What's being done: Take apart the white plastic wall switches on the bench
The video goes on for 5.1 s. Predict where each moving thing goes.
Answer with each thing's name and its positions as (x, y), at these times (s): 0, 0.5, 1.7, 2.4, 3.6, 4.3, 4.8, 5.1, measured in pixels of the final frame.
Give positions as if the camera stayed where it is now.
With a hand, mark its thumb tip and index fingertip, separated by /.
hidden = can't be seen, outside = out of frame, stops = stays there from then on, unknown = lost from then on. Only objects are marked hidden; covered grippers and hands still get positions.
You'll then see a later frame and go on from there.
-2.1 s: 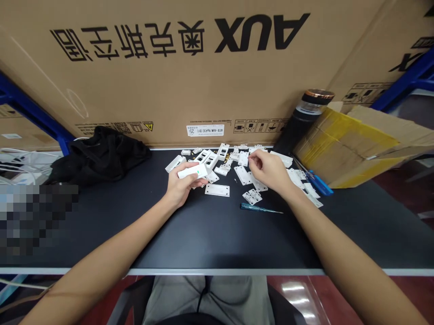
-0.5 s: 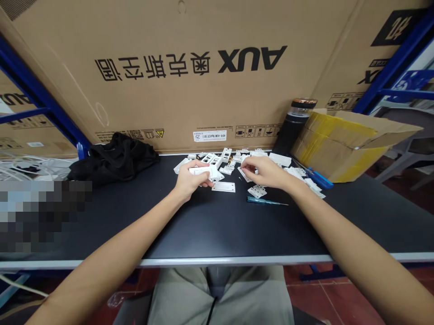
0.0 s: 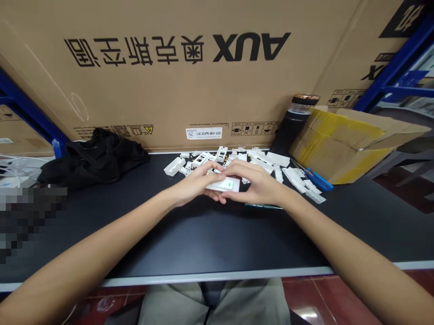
white switch housing with green mark: (223, 184) (228, 193) (209, 210) (213, 209) (159, 156) (169, 159) stops
small white switch base module: hidden hidden (241, 159) (241, 159) (236, 158) (233, 174) (218, 204) (217, 204)
small white switch base module: (257, 193) (257, 193) (257, 193) (268, 194) stops
left hand: (229, 176)/(223, 174) (230, 196)/(231, 185) (217, 204)/(222, 199) (220, 223)/(223, 198) (163, 160)/(153, 159) (183, 178)/(184, 180) (214, 211)/(211, 207) (210, 210)/(216, 204)
right hand: (226, 196)/(220, 181) (246, 167)/(243, 172) (262, 200)/(249, 191) (246, 177)/(247, 176) (237, 163)/(225, 160) (230, 182)/(231, 173) (224, 168)/(224, 173) (228, 159)/(226, 161)

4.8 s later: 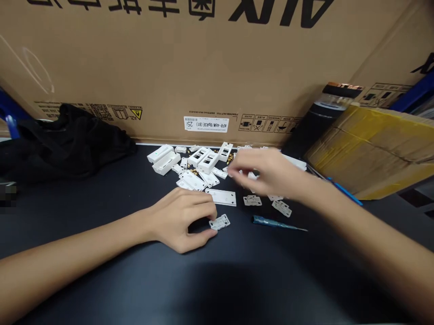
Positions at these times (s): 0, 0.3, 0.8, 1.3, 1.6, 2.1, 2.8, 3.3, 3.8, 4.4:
small brass contact: hidden hidden hidden (227, 159) (235, 190) (233, 219) (235, 229) (234, 228) (233, 224) (222, 225)
left hand: (213, 230)/(210, 224) (208, 228)/(216, 221) (213, 232)/(217, 223) (214, 233)/(217, 226) (210, 234)/(215, 228) (210, 235)/(219, 226) (207, 232)/(217, 224) (211, 230)/(219, 228) stops
right hand: (231, 173)/(230, 179) (232, 159)/(230, 160) (234, 161)/(226, 160) (239, 159)/(232, 164) (249, 191)/(243, 195) (251, 217)/(235, 225) (242, 225)/(241, 235) (245, 225)/(242, 232) (239, 222)/(237, 230) (230, 222)/(227, 230)

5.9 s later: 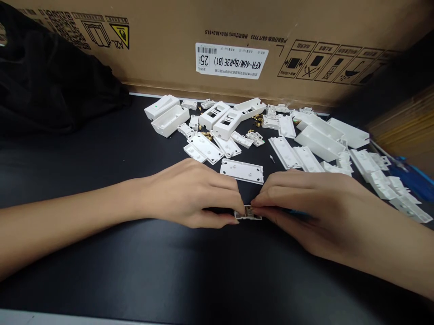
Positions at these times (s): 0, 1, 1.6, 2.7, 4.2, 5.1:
small white switch base module: (248, 214) (249, 216) (248, 216) (247, 227) (243, 223) (245, 231)
small brass contact: (249, 210) (257, 211) hidden hidden (237, 226) (248, 245)
small brass contact: hidden hidden hidden (267, 203) (252, 221) (244, 220)
left hand: (234, 218)/(240, 213) (234, 219)/(242, 214) (224, 207)/(259, 209) (238, 231)/(233, 222) (240, 248)/(240, 224) (231, 232)/(248, 217)
right hand: (264, 206)/(254, 217) (276, 227)/(281, 239) (268, 122)/(259, 127) (276, 208)/(265, 207) (285, 182)/(286, 191) (268, 122)/(259, 129)

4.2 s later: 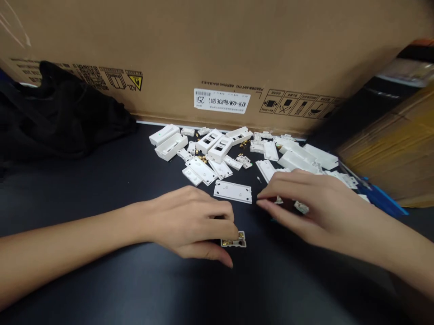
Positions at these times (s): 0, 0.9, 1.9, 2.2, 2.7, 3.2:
small brass contact: (228, 242) (237, 259) (232, 245) (230, 240) stops
small brass rocker strip: hidden hidden hidden hidden (238, 214) (241, 225)
left hand: (231, 262)/(231, 240) (223, 248)/(237, 233) (232, 246)/(237, 225) (236, 229)/(241, 229) (234, 218)/(235, 222) (237, 230)/(238, 232)
right hand: (265, 202)/(268, 209) (253, 148)/(246, 152) (241, 219)/(243, 217) (232, 236)/(242, 222) (242, 220)/(242, 217) (245, 229)/(242, 232)

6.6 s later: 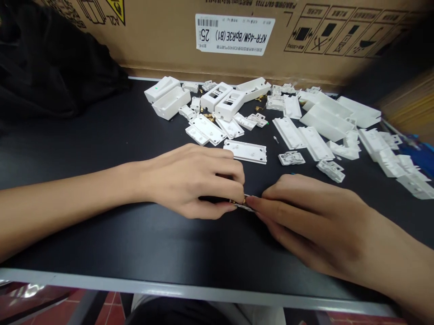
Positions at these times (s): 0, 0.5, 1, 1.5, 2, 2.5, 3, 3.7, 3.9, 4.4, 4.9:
left hand: (230, 203)/(236, 203) (232, 204)/(236, 205) (234, 203)/(237, 202) (236, 205)/(239, 202) (240, 209)/(241, 200) (201, 156)/(192, 157) (215, 143)/(192, 152) (224, 153)/(187, 152) (219, 145)/(187, 155) (221, 150)/(188, 156) (217, 146)/(194, 155)

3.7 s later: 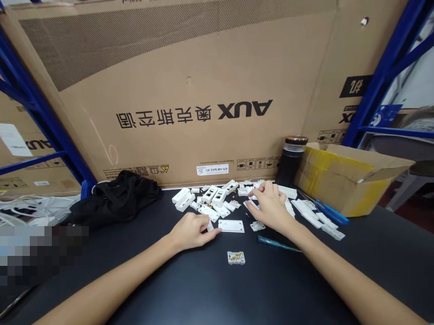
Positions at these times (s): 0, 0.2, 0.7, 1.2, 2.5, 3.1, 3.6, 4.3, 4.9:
small flat white plastic piece: hidden hidden hidden hidden hidden hidden (250, 200) (239, 214) (239, 215)
left hand: (217, 229)/(198, 232) (213, 225)/(198, 233) (215, 227)/(199, 234) (213, 225)/(201, 232) (211, 233)/(201, 239) (214, 231)/(210, 233) (214, 227)/(210, 220) (189, 202)/(191, 196) (194, 208)/(193, 207)
right hand: (248, 200)/(250, 198) (241, 206)/(240, 200) (239, 207)/(235, 206) (244, 205)/(242, 203) (253, 202)/(254, 203) (246, 199)/(242, 194) (248, 200)/(249, 200) (243, 215)/(240, 216) (241, 217)/(236, 218)

